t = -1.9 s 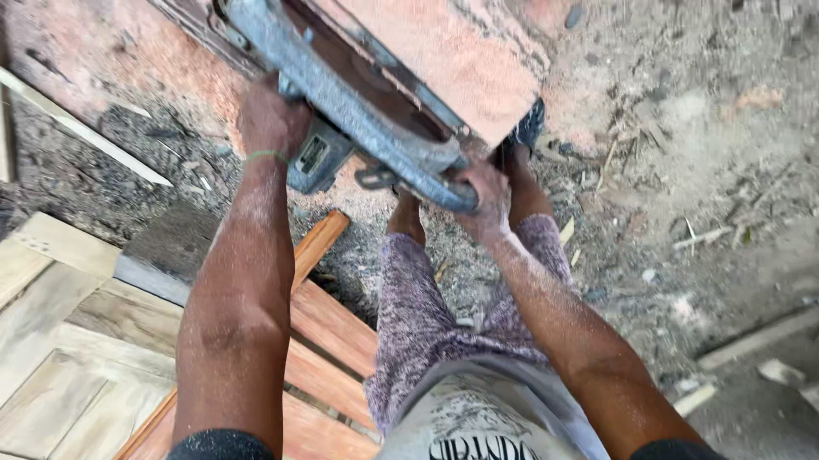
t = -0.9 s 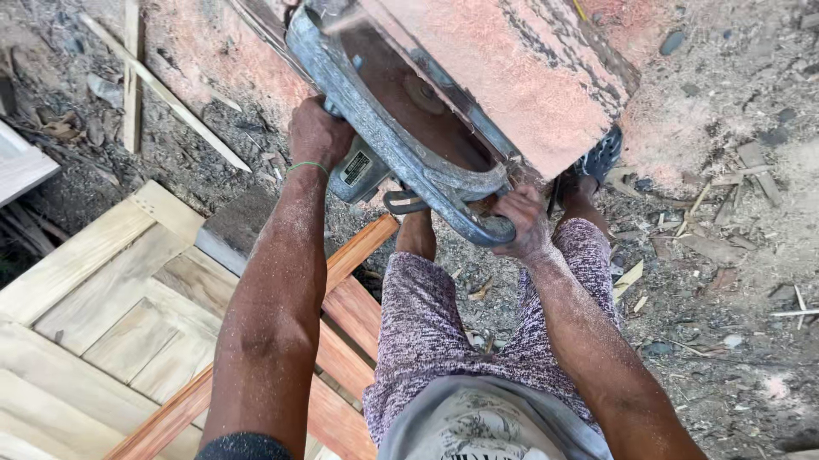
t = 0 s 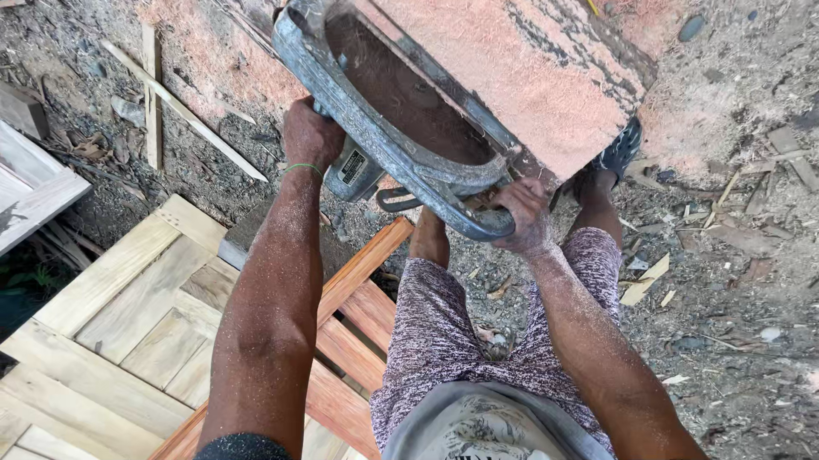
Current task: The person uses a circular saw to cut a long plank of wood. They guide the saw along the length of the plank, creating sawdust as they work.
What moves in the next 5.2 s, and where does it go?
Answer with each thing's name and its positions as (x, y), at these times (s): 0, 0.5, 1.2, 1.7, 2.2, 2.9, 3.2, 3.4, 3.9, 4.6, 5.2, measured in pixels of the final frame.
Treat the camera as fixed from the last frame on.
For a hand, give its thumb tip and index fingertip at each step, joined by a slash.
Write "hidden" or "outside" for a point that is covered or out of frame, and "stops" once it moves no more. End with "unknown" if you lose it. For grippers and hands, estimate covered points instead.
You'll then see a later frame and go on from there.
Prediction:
grey-blue circular saw: (384, 121) (384, 126) (381, 122) (379, 111) (399, 122) (373, 111) (370, 110) (374, 106) (352, 101) (359, 110) (350, 99)
left hand: (347, 106)/(333, 112) (337, 116)/(319, 106) (338, 111)/(327, 113) (338, 101)/(327, 107) (345, 106)/(342, 107) (316, 109)/(314, 109) (314, 102)/(310, 96) (325, 106)/(322, 103) (320, 101)/(300, 82) (329, 93)/(305, 83) (319, 87)/(295, 70)
right hand: (473, 227)/(493, 207) (469, 220)/(491, 208) (465, 224)/(490, 218) (460, 221)/(487, 210) (465, 238)/(486, 201) (513, 204)/(533, 167) (455, 218)/(473, 194) (472, 208)/(481, 202) (462, 214)/(467, 195) (463, 229)/(463, 201) (454, 215)/(453, 190)

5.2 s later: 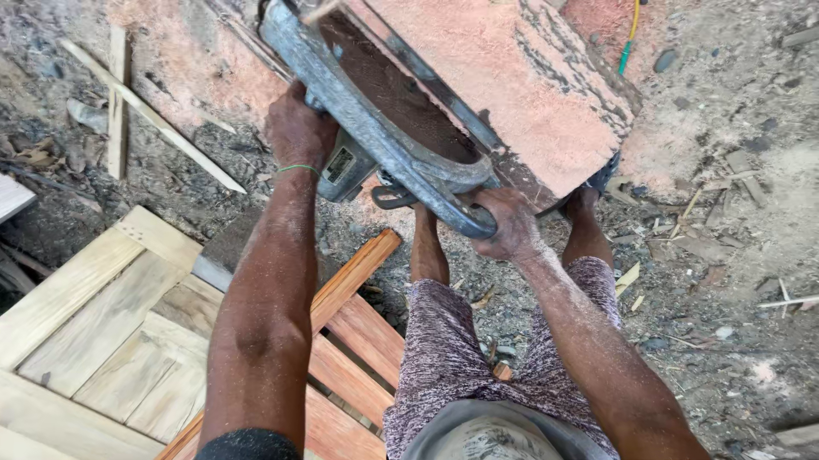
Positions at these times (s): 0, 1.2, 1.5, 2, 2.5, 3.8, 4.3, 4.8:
grey-blue circular saw: (371, 118) (374, 111) (373, 90) (364, 119) (362, 104) (354, 99) (344, 99) (334, 95)
left hand: (339, 104)/(313, 86) (326, 89)/(320, 92) (325, 101)/(322, 97) (322, 119)/(318, 89) (338, 113)/(316, 83) (318, 110)/(302, 74) (350, 143)/(328, 129) (364, 126)/(330, 123)
right hand: (472, 231)/(471, 207) (444, 203)/(470, 171) (456, 216)/(474, 189) (444, 233)/(459, 215) (448, 226)/(459, 204) (434, 215)/(450, 194) (432, 207)/(446, 176) (425, 208)/(438, 184)

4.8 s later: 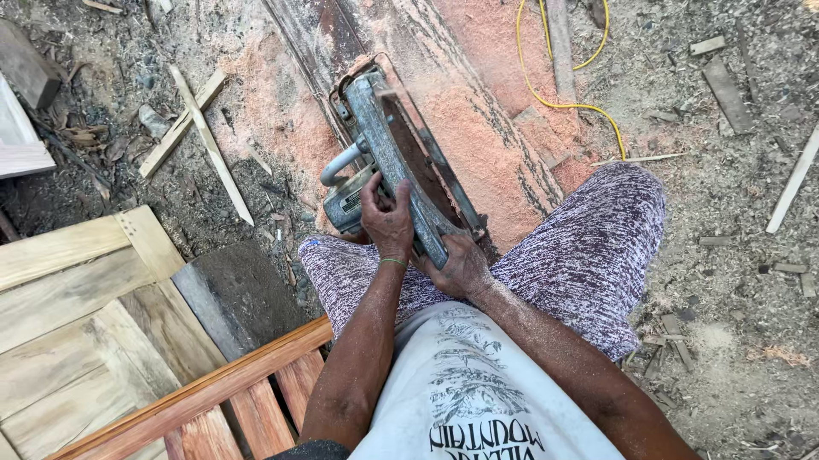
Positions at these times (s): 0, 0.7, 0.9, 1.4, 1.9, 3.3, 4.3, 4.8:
grey-blue circular saw: (390, 160) (387, 154) (386, 152) (384, 147) (381, 145) (370, 128) (366, 112) (362, 111)
left hand: (405, 185)/(380, 177) (407, 169)/(381, 172) (406, 168)/(383, 172) (400, 161)/(377, 165) (397, 155)/(379, 160) (384, 137)/(368, 146) (382, 129)/(365, 138) (379, 123)/(356, 131)
right hand: (425, 262)/(440, 247) (424, 257)/(437, 238) (422, 255)/(440, 234) (417, 249)/(435, 227) (416, 245)/(428, 225) (406, 230)/(422, 211) (409, 223)/(421, 205) (409, 219)/(415, 205)

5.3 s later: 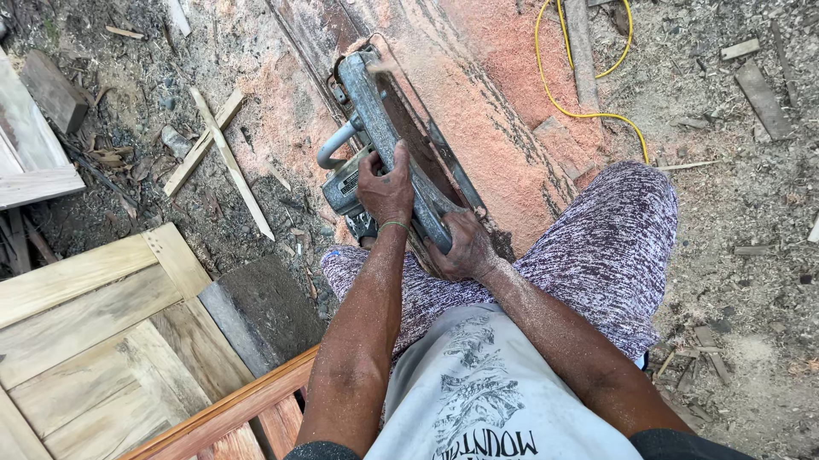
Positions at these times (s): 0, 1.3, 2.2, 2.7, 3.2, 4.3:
grey-blue circular saw: (385, 135) (380, 128) (376, 128) (375, 125) stops
left hand: (400, 147)/(379, 154) (395, 139)/(377, 146) (392, 134)/(374, 144) (390, 131)/(369, 141) (385, 124)/(369, 134) (364, 123)/(367, 131)
right hand: (431, 242)/(441, 221) (427, 237)/(435, 220) (425, 236)/(438, 210) (423, 235)/(439, 206) (422, 228)/(433, 201) (425, 223)/(429, 206)

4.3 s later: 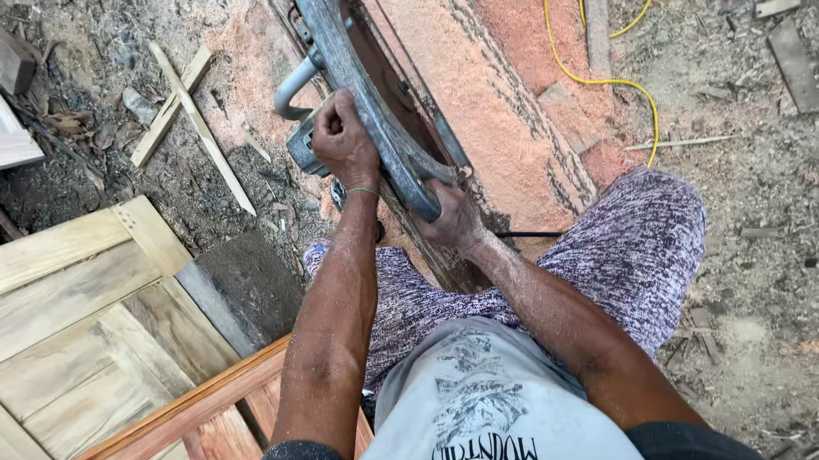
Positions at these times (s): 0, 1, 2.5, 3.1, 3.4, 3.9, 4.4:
grey-blue circular saw: (356, 87) (342, 69) (343, 69) (335, 66) (344, 76) (338, 72) (334, 72)
yellow and black power cord: (609, 83) (609, 83) (609, 83) (609, 83) (643, 148) (553, 20) (553, 20)
left hand: (343, 90)/(347, 99) (335, 79)/(335, 87) (389, 118)/(327, 126) (381, 108)/(320, 120) stops
right hand: (416, 207)/(420, 188) (408, 199)/(411, 178) (412, 203)/(421, 180) (408, 193)/(420, 167) (482, 239)/(492, 224) (425, 209)/(441, 156) (414, 193)/(423, 173)

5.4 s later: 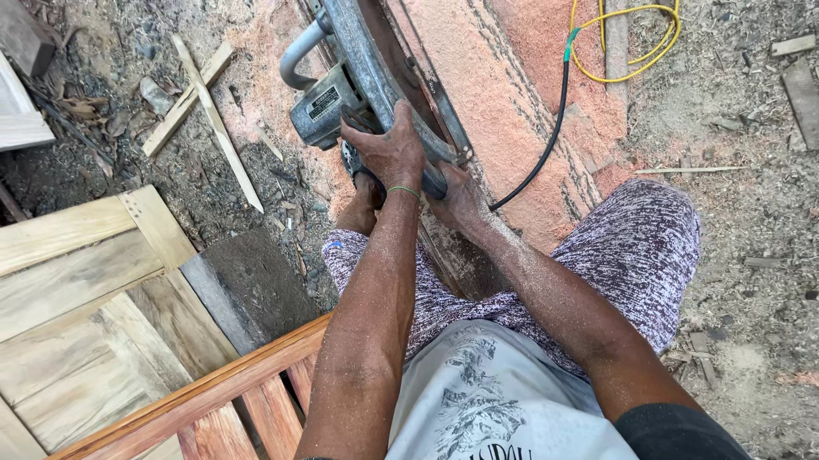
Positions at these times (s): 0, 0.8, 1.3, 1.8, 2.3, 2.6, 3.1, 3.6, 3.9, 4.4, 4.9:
grey-blue circular saw: (365, 74) (359, 70) (352, 60) (337, 39) (337, 67) (345, 44) (351, 39) (339, 36) (337, 44) (342, 30) (338, 23)
left hand: (402, 109)/(341, 116) (398, 97)/(337, 106) (392, 90)/(332, 100) (390, 72)/(337, 106) (385, 101)/(330, 111) (404, 109)/(342, 122) (408, 107)/(351, 119) (407, 102)/(341, 121) (396, 93)/(326, 105) (396, 87)/(332, 97) (392, 83)/(325, 90)
right hand: (427, 192)/(432, 167) (426, 186)/(431, 163) (422, 178)/(426, 155) (417, 179)/(425, 146) (425, 216)/(431, 183) (426, 208)/(426, 176) (419, 193)/(419, 161) (415, 189)/(416, 157) (408, 190)/(411, 161) (407, 169)/(412, 151) (405, 168)/(406, 148)

